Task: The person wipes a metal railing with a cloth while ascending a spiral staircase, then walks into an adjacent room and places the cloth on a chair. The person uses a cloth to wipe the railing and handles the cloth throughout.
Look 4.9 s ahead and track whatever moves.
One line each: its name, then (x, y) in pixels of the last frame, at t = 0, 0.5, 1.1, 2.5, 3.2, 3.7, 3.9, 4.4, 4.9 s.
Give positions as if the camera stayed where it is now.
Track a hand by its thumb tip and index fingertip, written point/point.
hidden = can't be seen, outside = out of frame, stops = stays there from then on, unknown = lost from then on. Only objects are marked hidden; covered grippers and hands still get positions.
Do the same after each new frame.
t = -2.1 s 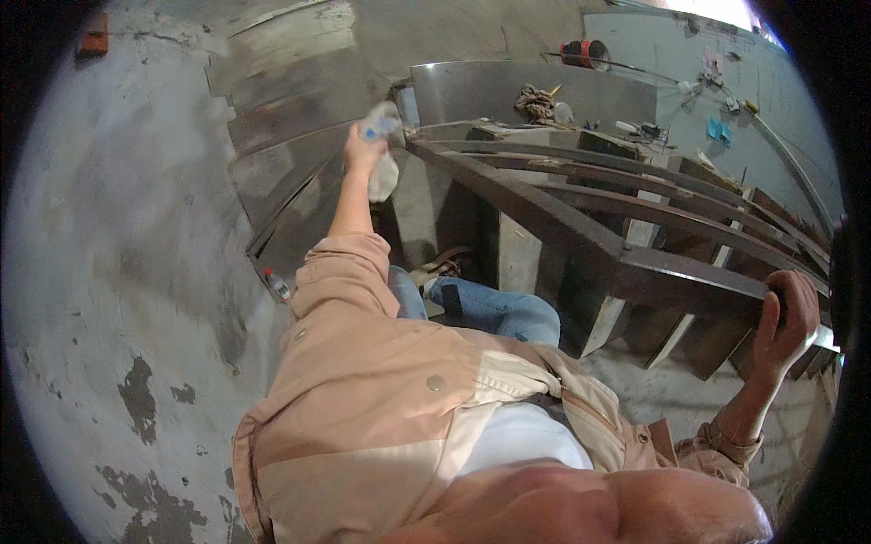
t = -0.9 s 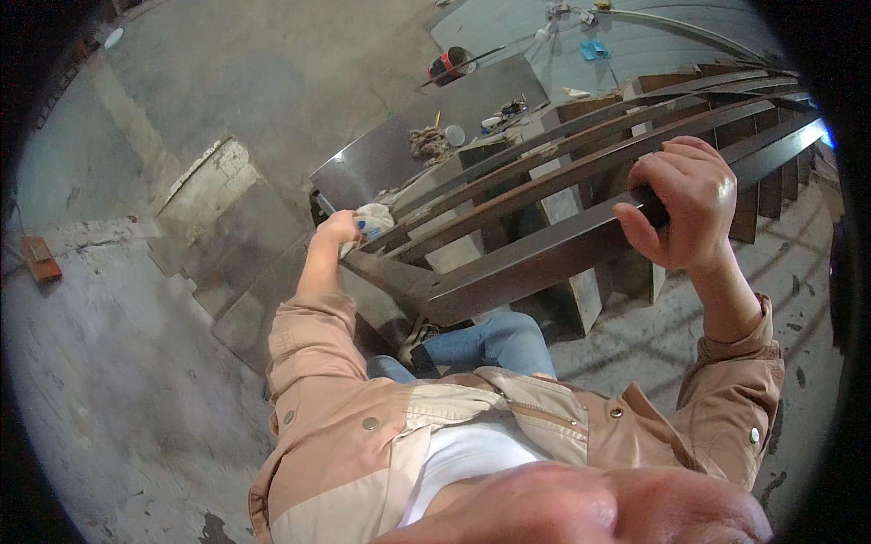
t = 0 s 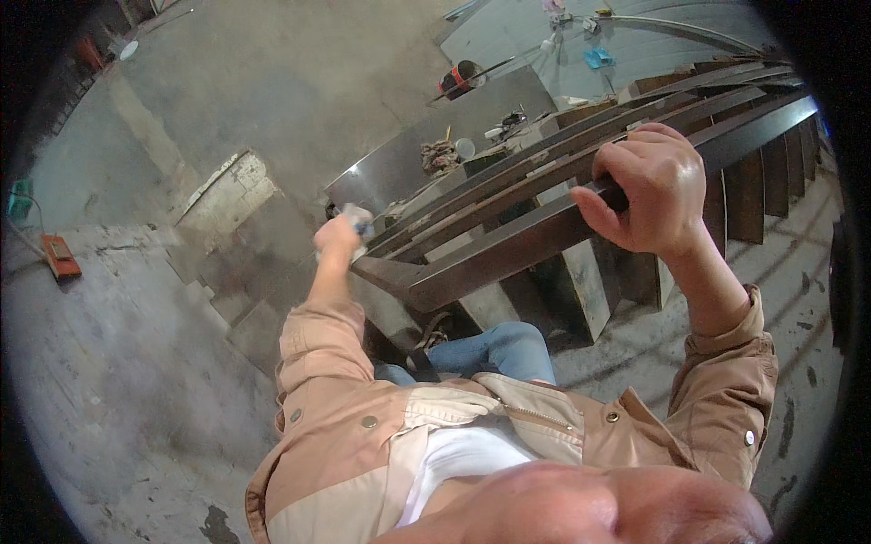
grey cloth with blue pattern: (355, 222) (405, 198) (375, 330) (510, 185) (439, 237) (406, 212) (410, 225) (493, 175) (459, 238)
left hand: (358, 239)/(346, 231) (397, 214)/(410, 186) (379, 331)/(367, 318) (614, 123)/(594, 114) (628, 131)/(611, 120) (616, 127)/(598, 119) (613, 122)/(591, 113) (622, 126)/(600, 114) (595, 112)/(574, 100)
right hand: (570, 183)/(625, 180) (604, 128)/(650, 144) (593, 134)/(625, 153) (502, 196)/(526, 180) (443, 251)/(452, 230) (411, 252)/(408, 228) (421, 266)/(409, 240) (476, 237)/(480, 192) (463, 294)/(456, 250)

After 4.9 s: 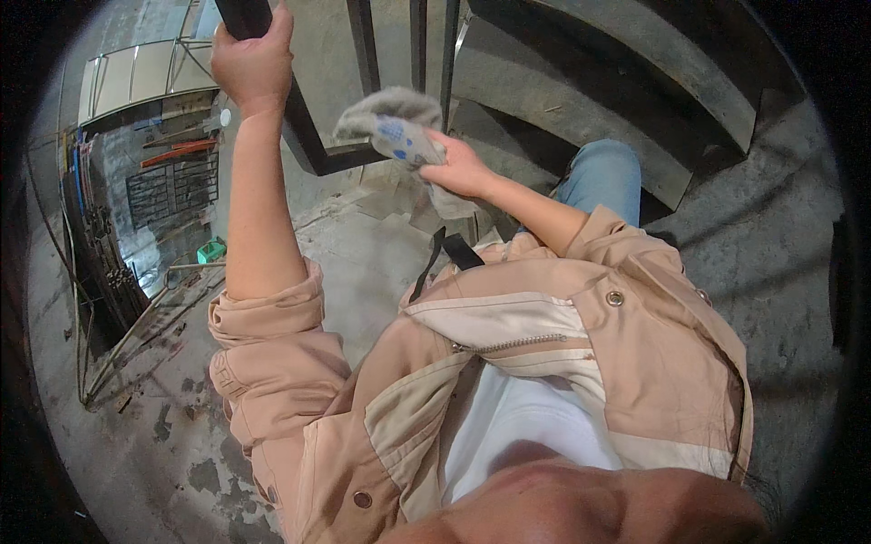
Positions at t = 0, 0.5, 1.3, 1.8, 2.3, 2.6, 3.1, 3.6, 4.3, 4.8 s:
grey cloth with blue pattern: (396, 131) (359, 139) (372, 149) (377, 13) (416, 145) (438, 45) (419, 115) (467, 20) (461, 46) (419, 135)
left hand: (282, 12)/(268, 32) (270, 29)/(252, 37) (260, 31)/(235, 39) (280, 38)/(256, 46) (263, 34)/(240, 42) (258, 38)/(236, 44) (266, 23)/(249, 36) (255, 29)/(240, 41) (262, 28)/(246, 44) (260, 24)/(247, 40)
right hand: (422, 174)/(417, 135) (357, 180)/(347, 151) (402, 190)/(390, 153) (373, 103)/(357, 59) (458, 175)/(443, 146) (426, 29)/outside (436, 154)/(423, 134) outside (463, 65)/(471, 42) (437, 166)/(439, 136)

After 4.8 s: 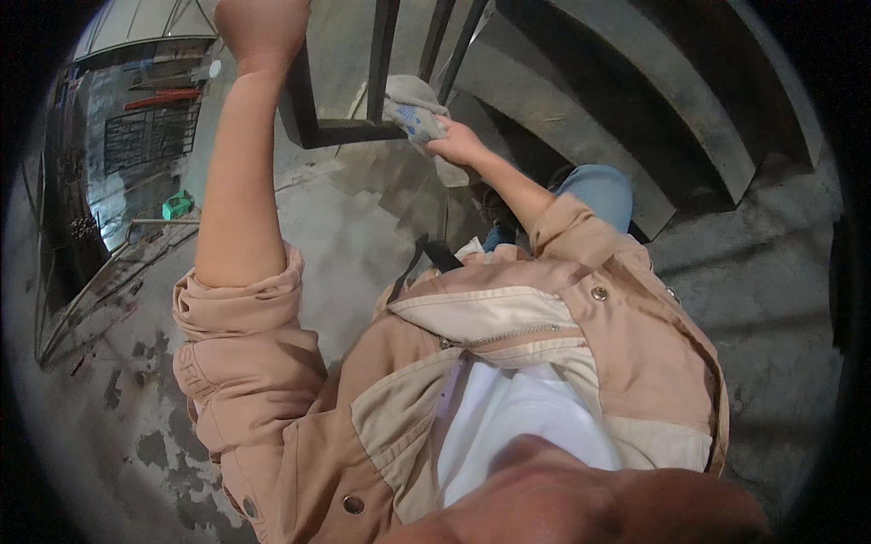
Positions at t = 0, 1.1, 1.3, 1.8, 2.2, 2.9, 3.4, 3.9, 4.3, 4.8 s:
grey cloth with blue pattern: (414, 110) (334, 108) (359, 116) outside (385, 84) hidden outside hidden hidden outside
right hand: (427, 144)/(433, 115) (352, 169)/(343, 115) (386, 155)/(375, 112) outside (429, 109)/(401, 65) unknown

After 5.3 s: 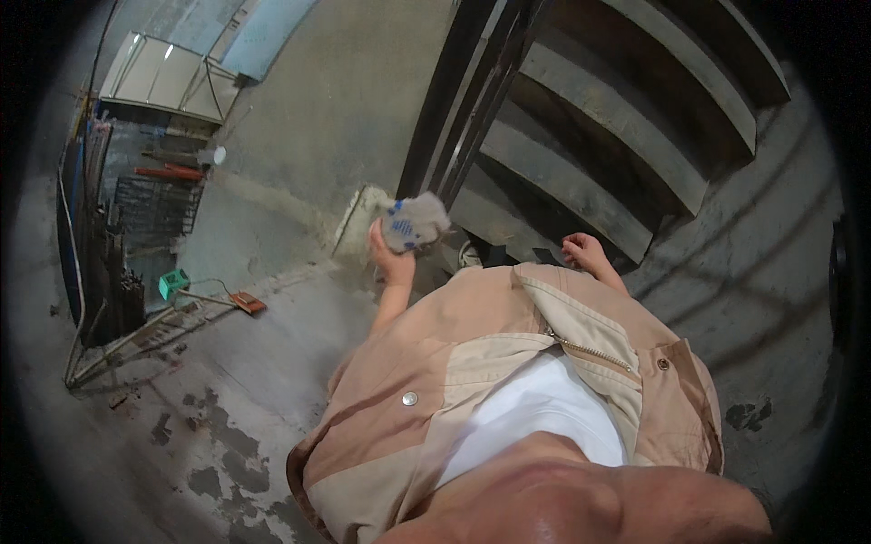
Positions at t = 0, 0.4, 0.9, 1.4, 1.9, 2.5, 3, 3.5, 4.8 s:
grey cloth with blue pattern: (414, 222) outside (512, 13) (406, 246) outside (446, 105) (413, 221) outside (449, 140)
left hand: (411, 236)/(381, 216) (503, 6)/outside (495, 37)/outside (403, 254)/(376, 229) (512, 2)/outside (438, 131)/(400, 94) (409, 228)/(381, 204) outside (438, 162)/(403, 125)
right hand: (565, 244)/(563, 243) (581, 272)/(580, 271) (578, 294)/(580, 292) (569, 265)/(570, 262) (590, 308)/(590, 308) (546, 255)/(547, 250) (559, 271)/(560, 268) (576, 292)/(576, 290) (568, 273)/(567, 269)

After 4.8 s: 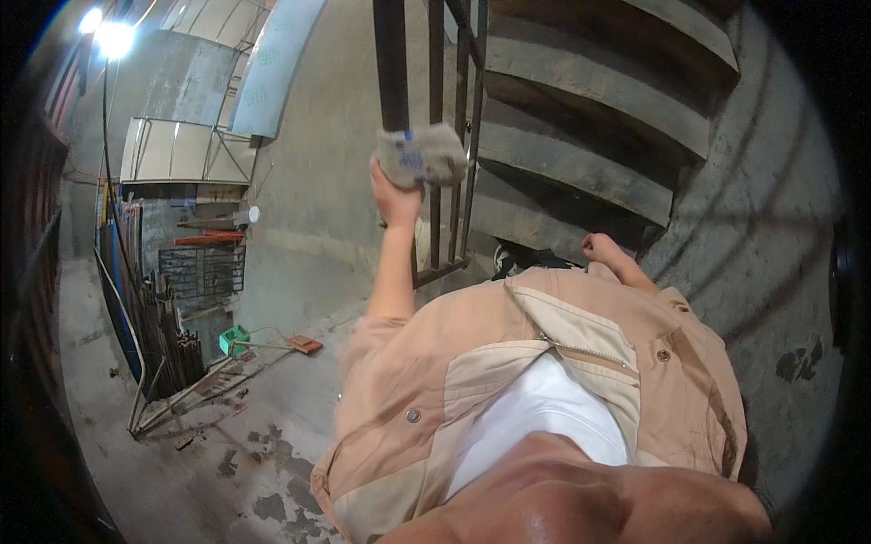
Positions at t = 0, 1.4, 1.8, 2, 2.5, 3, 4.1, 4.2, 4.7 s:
grey cloth with blue pattern: (421, 156) (416, 228) (419, 27) (415, 8) (415, 169) (426, 259) (417, 94) stops
left hand: (418, 179)/(375, 155) (414, 241)/(383, 224) (413, 46)/(364, 26) (411, 21)/(359, 4) (412, 190)/(373, 172) (421, 264)/(391, 249) (412, 113)/(366, 93) stops
right hand: (583, 250)/(583, 247) (570, 247)/(570, 241) (566, 242)/(566, 239) (559, 207)/(556, 203) outside outside outside outside outside

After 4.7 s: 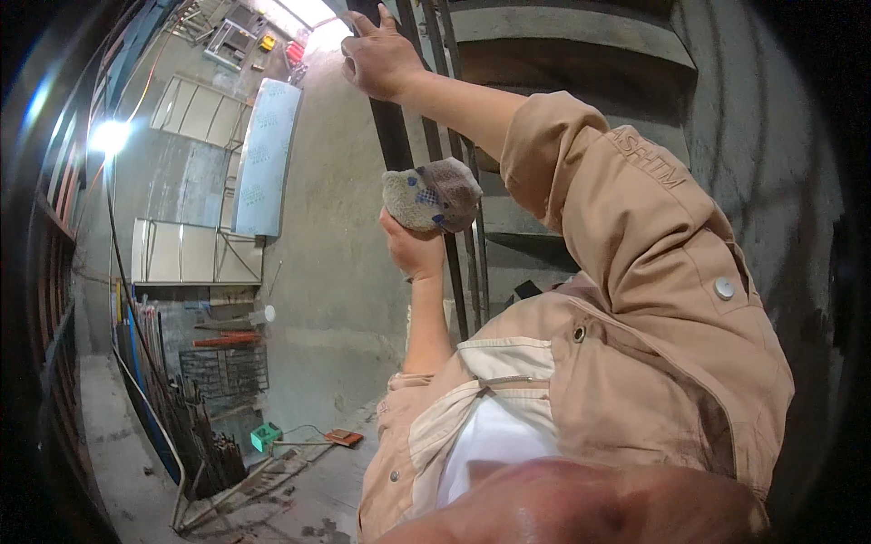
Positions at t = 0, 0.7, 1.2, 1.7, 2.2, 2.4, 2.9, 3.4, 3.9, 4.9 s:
grey cloth with blue pattern: (430, 197) (424, 217) (500, 180) (453, 230) (442, 114) (437, 133) (473, 41) outside outside (436, 39)
left hand: (432, 217)/(385, 203) (423, 228)/(382, 233) (504, 217)/(486, 201) (420, 159)/(392, 186) (414, 164)/(395, 192) (413, 171)/(396, 199) (405, 144)/(387, 165) (407, 97)/(382, 126) (404, 104)/(383, 130) (403, 106)/(383, 131)
right hand: (348, 55)/(352, 51) (458, 181)/(438, 164) (498, 166)/(482, 167) (475, 239)/(447, 236) (458, 116)/(448, 101) (458, 157)/(435, 128) (496, 31)/(479, 14) (423, 9)/outside outside (462, 60)/(441, 54)

